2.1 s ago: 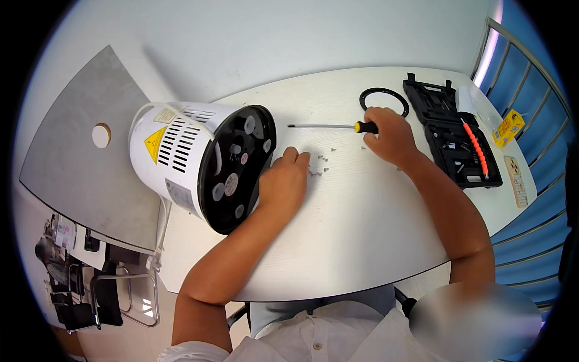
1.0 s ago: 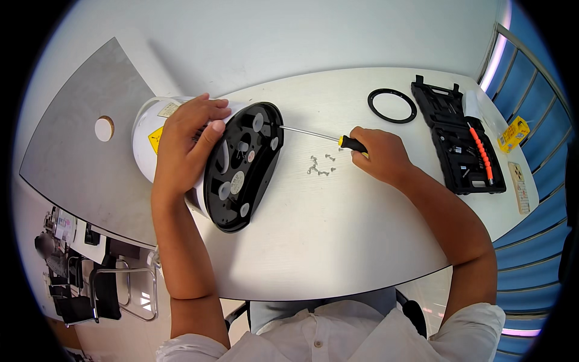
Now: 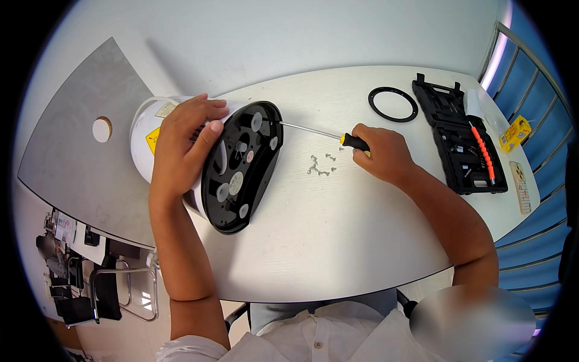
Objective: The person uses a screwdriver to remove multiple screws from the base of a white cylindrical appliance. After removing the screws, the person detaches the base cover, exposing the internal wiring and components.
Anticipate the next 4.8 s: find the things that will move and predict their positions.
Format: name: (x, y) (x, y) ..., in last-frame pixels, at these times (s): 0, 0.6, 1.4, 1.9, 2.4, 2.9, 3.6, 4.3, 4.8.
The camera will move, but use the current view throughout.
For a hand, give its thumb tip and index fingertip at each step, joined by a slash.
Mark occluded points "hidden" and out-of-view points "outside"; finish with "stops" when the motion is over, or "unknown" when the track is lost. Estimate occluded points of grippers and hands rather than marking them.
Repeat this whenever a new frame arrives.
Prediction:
black and yellow screwdriver: (343, 138) (341, 142) (341, 139) (343, 126) (344, 130) (343, 125) (343, 131) (345, 129) (345, 134)
right hand: (361, 150)/(362, 143) (359, 153)/(359, 146) (359, 156)/(356, 142) (368, 138)/(359, 119) (369, 143)/(370, 129) (366, 138)/(367, 123) (365, 145)/(369, 131) (364, 142)/(370, 131) (364, 149)/(370, 137)

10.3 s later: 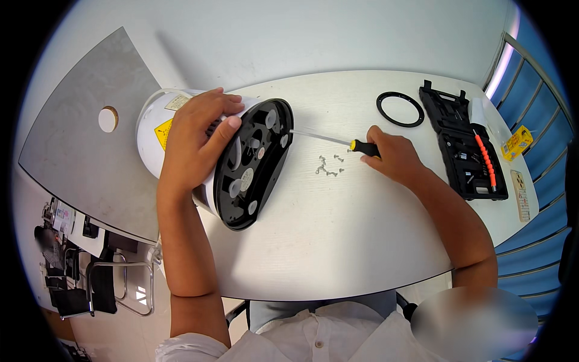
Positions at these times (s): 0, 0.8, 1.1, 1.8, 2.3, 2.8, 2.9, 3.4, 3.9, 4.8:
black and yellow screwdriver: (353, 145) (371, 143) (379, 139) (380, 128) (379, 121) (344, 135) (334, 140) (358, 128) (388, 118) (349, 158)
white cylindrical appliance with black base: (214, 157) (216, 153) (216, 153) (216, 153) (216, 153) (209, 152) (205, 153) (202, 152) (202, 154) (211, 162)
left hand: (236, 119)/(236, 109) (253, 134)/(246, 98) (322, 172)/(315, 144) (318, 174)/(308, 174) (326, 167)/(316, 166) (224, 175)/(202, 136) (229, 188)/(206, 144) (236, 193)/(217, 151) (220, 193)/(213, 162) (216, 90)/(225, 77)
right hand: (365, 158)/(376, 147) (388, 150)/(388, 142) (389, 143)/(391, 135) (391, 133)/(393, 128) (385, 129)/(390, 122) (330, 158)/(326, 149) (321, 161)/(318, 155) (344, 141)/(340, 142) (392, 141)/(392, 131) (372, 178)/(368, 167)

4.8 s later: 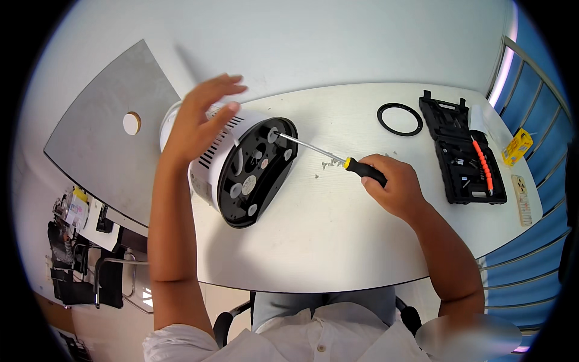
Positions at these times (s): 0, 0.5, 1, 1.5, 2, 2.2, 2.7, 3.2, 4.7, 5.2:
black and yellow screwdriver: (347, 163) (342, 166) (343, 174) (338, 181) (343, 169) (344, 167) (346, 158) (344, 152) (345, 156) (341, 161)
white cylindrical appliance with black base: (228, 163) (237, 158) (239, 160) stops
left hand: (234, 104)/(241, 93) (248, 117)/(254, 115) (242, 122)/(249, 119) stops
right hand: (367, 181)/(364, 171) (361, 185)/(358, 170) (363, 195)/(361, 176) (355, 204)/(357, 189) (356, 186)/(360, 169) (378, 185)/(375, 167) (398, 171)/(396, 152) (394, 174)/(399, 150) (379, 170)/(387, 150) (369, 189)/(388, 166)

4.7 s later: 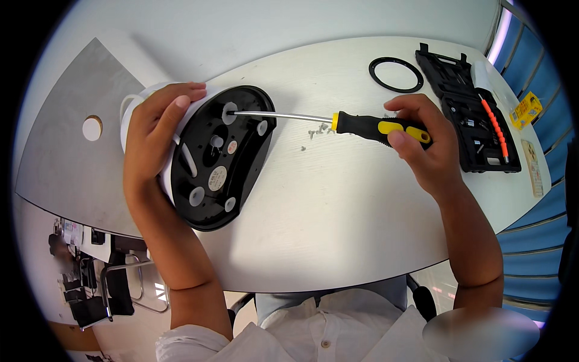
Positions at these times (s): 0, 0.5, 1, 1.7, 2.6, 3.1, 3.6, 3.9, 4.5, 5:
black and yellow screwdriver: (335, 121) (329, 131) (336, 125) (338, 123) (344, 119) (346, 116) (346, 129) (347, 134) stops
white cylindrical appliance with black base: (198, 149) (196, 150) (196, 151) (195, 150) (189, 151) stops
left hand: (184, 98)/(199, 96) (186, 96)/(200, 94) (187, 96)/(200, 95) (189, 95)/(201, 94) (194, 93)/(204, 91) stops
right hand: (384, 138)/(391, 110) (373, 167)/(400, 135) (402, 129)/(399, 119) (379, 148)/(395, 114) (398, 154)/(423, 100) (406, 126)/(407, 91) (379, 161)/(384, 130) (388, 160)/(386, 131) (382, 158)/(379, 130) (372, 161)/(373, 137)

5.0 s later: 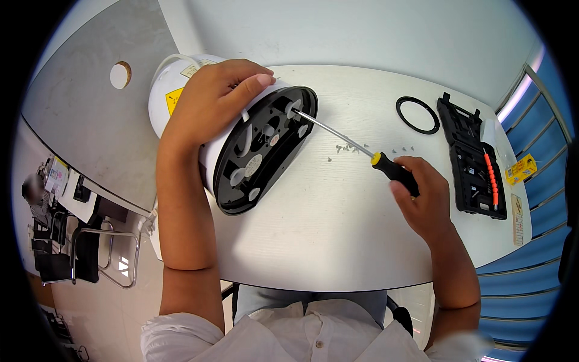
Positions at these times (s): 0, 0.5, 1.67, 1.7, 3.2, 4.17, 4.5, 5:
black and yellow screwdriver: (375, 158) (374, 161) (311, 89) (307, 85) (390, 95) (375, 155) (370, 154) (368, 159)
white cylindrical appliance with black base: (232, 131) (232, 131) (222, 126) (222, 127) (227, 126) (247, 134) stops
translucent round rubber foot: (293, 110) (293, 110) (295, 111) (293, 112) (378, 134) stops
left hand: (266, 78)/(266, 78) (266, 78)/(266, 78) (265, 80)/(267, 81) (265, 80)/(267, 81) (274, 78)/(272, 80) (252, 75)/(260, 79) stops
right hand: (392, 185)/(399, 165) (384, 186)/(394, 166) (300, 125)/(312, 125) (294, 120)/(307, 118) (391, 119)/(396, 120) (395, 171)/(403, 172) (391, 171)/(398, 172) (389, 170)/(397, 180)

